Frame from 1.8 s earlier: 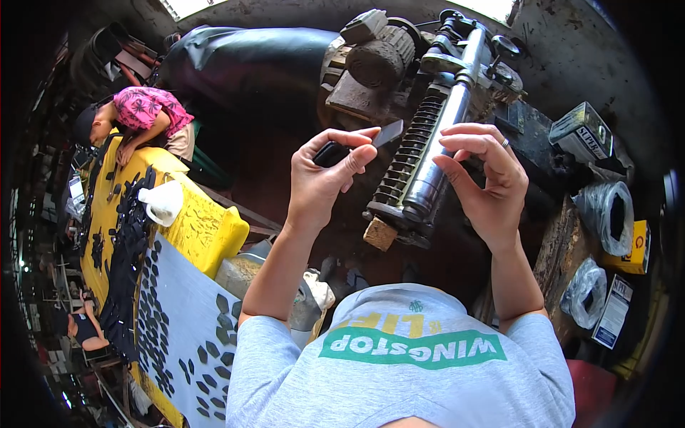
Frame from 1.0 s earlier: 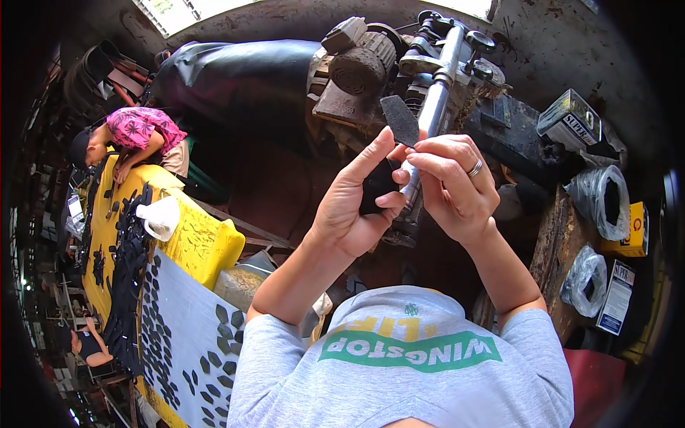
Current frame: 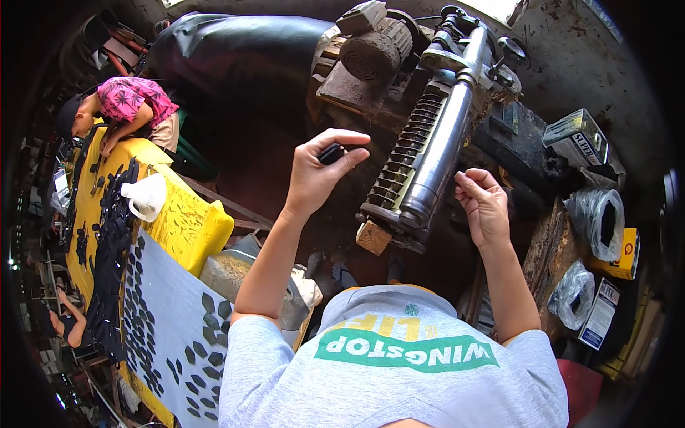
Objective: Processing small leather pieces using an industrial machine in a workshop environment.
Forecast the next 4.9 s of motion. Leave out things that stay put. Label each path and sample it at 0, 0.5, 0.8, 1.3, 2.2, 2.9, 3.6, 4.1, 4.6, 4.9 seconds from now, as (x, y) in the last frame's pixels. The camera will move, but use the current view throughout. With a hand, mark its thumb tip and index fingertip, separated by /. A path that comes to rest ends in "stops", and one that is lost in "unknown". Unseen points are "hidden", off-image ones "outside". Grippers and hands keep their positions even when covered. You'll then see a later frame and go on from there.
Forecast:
stack of black leather pieces: (331, 154) (354, 154) (351, 151) (237, 202) (159, 303) (159, 307) (158, 303) (156, 291) (235, 253) (254, 253)
black pentagonal leather piece: (454, 180) (402, 160) (399, 156) (239, 158) (149, 291) (152, 294) (151, 288) hidden hidden hidden
left hand: (366, 154)/(366, 140) (384, 166)/(390, 150) (383, 162)/(388, 149) (229, 173)/(240, 171) (151, 294)/(153, 295) (153, 300)/(155, 300) (153, 296)/(154, 297) (139, 285)/(148, 277) (210, 240)/(236, 225) (225, 233)/(261, 216)
right hand: (464, 177)/(467, 173) (490, 206)/(493, 204) (489, 213)/(493, 210) (471, 227)/(469, 222) (464, 233)/(460, 229) (463, 237)/(460, 233) (455, 239)/(454, 234) (431, 242)/(430, 236) (245, 251)/(229, 238) (268, 236)/(260, 232)

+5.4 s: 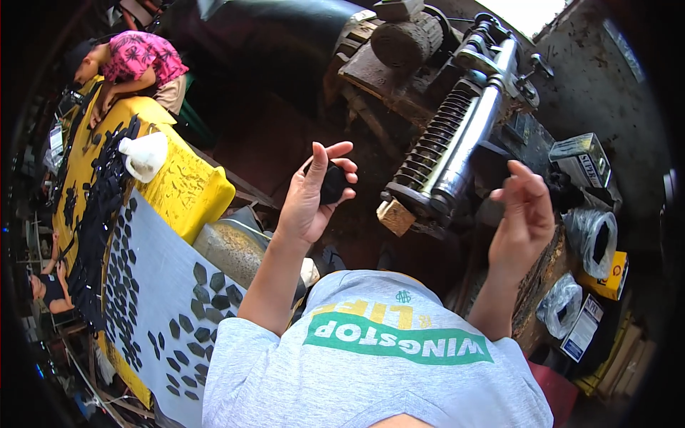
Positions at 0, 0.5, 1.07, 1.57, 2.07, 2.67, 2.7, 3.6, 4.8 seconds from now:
stack of black leather pieces: (332, 183) (362, 138) (385, 135) (351, 131) (404, 166) (434, 174) (435, 175) (382, 128) (321, 134)
black pentagonal leather piece: (493, 150) (477, 180) (430, 146) (378, 91) (447, 104) (474, 119) (475, 121) (475, 173) (337, 88)
left hand: (319, 145)/(350, 148) (395, 145)/(398, 129) (413, 153)/(422, 137) (363, 106)/(372, 110) (406, 113)/(427, 134) (442, 124)/(456, 143) (446, 125)/(459, 143) (416, 139)/(420, 123) (320, 103)/(337, 103)
right hand: (513, 183)/(519, 165) (493, 184)/(494, 177) (497, 187)/(498, 182) (506, 186)/(512, 181) (452, 177)/(451, 158) (477, 167)/(487, 156) (482, 166)/(492, 157) (486, 175)/(490, 173) (492, 207)/(495, 202)

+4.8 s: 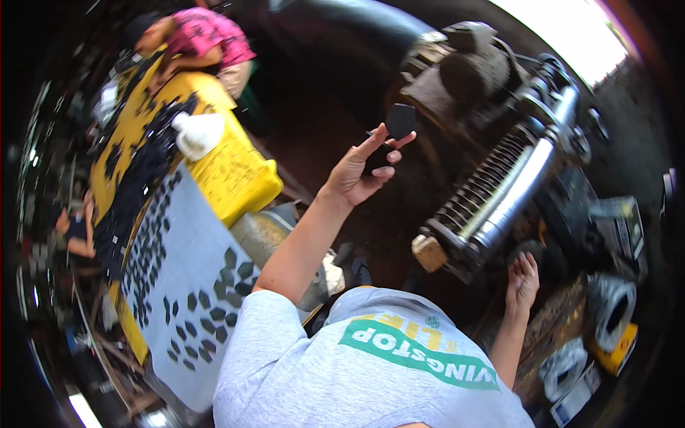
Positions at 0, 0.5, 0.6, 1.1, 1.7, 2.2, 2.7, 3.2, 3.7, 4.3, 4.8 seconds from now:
stack of black leather pieces: (377, 158) (228, 205) (210, 218) hidden hidden (222, 208) (355, 183) (418, 167) (427, 156) (445, 169) (427, 165)
black pentagonal leather piece: (400, 121) (195, 188) (181, 204) (167, 218) stops
black pentagonal leather piece: hidden hidden hidden hidden hidden hidden (386, 195) (544, 203) (514, 225) (479, 193) (455, 130)
left hand: (381, 128)/(397, 131) (212, 185)/(220, 183) (195, 200)/(203, 202) (177, 216)/(180, 219) (172, 219)/(175, 222) (213, 202)/(225, 187) (360, 170)/(389, 147) (409, 133)/(430, 134) (455, 152)/(458, 153) (466, 195)/(480, 182) (437, 126)/(446, 140)
right hand: (524, 258)/(528, 253) (508, 262)/(509, 258) (505, 263)/(506, 260) (503, 273)/(502, 270) (500, 282)/(501, 277) (506, 247)/(516, 242) (436, 213)/(444, 179) (561, 214)/(563, 202) (528, 229)/(525, 222) (533, 237)/(533, 232) (546, 233)/(552, 229)

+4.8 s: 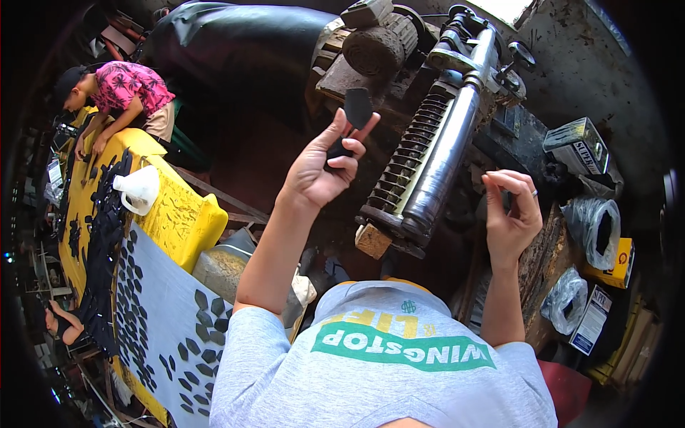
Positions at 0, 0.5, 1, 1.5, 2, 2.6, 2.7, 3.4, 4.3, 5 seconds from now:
stack of black leather pieces: (339, 153) (382, 195) (407, 194) (316, 143) (344, 151) (358, 154) (351, 149) (196, 237) hidden hidden
black pentagonal leather piece: (358, 108) (413, 132) (445, 134) (487, 182) (417, 170) (405, 163) (400, 153) (166, 219) (138, 259) (137, 259)
left hand: (338, 111)/(351, 122) (380, 135)/(406, 153) (418, 137)/(440, 153) (348, 133)/(353, 128) (380, 159)/(384, 146) (389, 168)/(397, 153) (383, 161)/(389, 148) (177, 223)/(183, 218) (143, 259)/(145, 259) (142, 261)/(145, 262)
right hand: (490, 180)/(494, 174) (427, 193)/(424, 174) (456, 186)/(459, 176) (507, 199)/(512, 195) (468, 191)/(469, 184) (485, 208)/(486, 203) (486, 207)/(487, 202) (480, 215)/(482, 210) (483, 244)/(484, 238) (487, 252)/(485, 248)

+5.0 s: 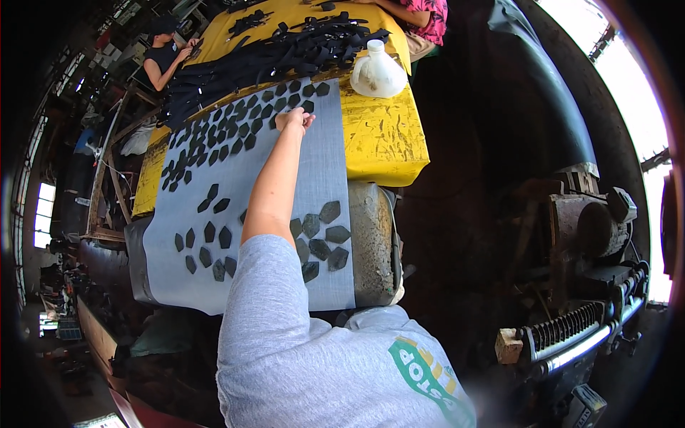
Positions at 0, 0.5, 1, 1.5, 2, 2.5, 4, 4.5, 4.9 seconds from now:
stack of black leather pieces: hidden (417, 159) (554, 301) (559, 332) (565, 288) (557, 296) (559, 293) (557, 296) (532, 251)
black pentagonal leather piece: hidden hidden (566, 315) (571, 335) (553, 365) (561, 328) (554, 364) (562, 327) (564, 248)
left hand: (303, 110)/(303, 113) (417, 141)/(437, 141) (570, 290)/(582, 292) (581, 300)/(586, 309) (576, 308)/(574, 305) (553, 321)/(567, 316) (557, 315)/(574, 309) (552, 317)/(567, 318) (554, 246)/(551, 250)
right hand: (478, 399)/(479, 396) (555, 389)/(559, 386) (552, 330)/(572, 323) (558, 351)/(574, 350) (559, 378)/(561, 370) (561, 368)/(564, 364) (555, 376)/(557, 374) (543, 377)/(547, 376) (531, 371)/(530, 365)

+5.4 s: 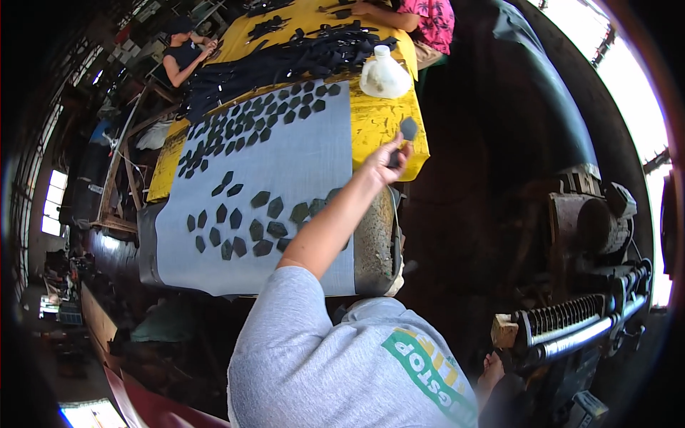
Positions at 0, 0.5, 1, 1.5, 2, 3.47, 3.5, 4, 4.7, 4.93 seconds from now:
stack of black leather pieces: (394, 159) hidden hidden hidden hidden (565, 263) (569, 270) (584, 298) (563, 261) (558, 261)
black pentagonal leather piece: (408, 128) (334, 107) (336, 101) (341, 107) (341, 107) hidden hidden hidden hidden hidden
black pentagonal leather piece: hidden hidden hidden hidden hidden (572, 282) (574, 287) (584, 321) (562, 375) (547, 360)
left hand: (400, 133)/(404, 138) (334, 103)/(335, 108) (331, 106)/(333, 107) (329, 107)/(329, 108) (343, 118)/(343, 117) (582, 250)/(593, 258) (588, 261)/(597, 269) (600, 293)/(603, 307) (582, 250)/(582, 260) (570, 282)/(572, 279)
right hand: (497, 353)/(499, 351) (484, 357)/(484, 354) (476, 363)/(477, 358) (476, 357)/(479, 353) (469, 365)/(469, 361) (557, 318)/(574, 304) (557, 315)/(574, 299) (573, 353)/(583, 348) (562, 390)/(569, 383) (549, 375)/(554, 366)

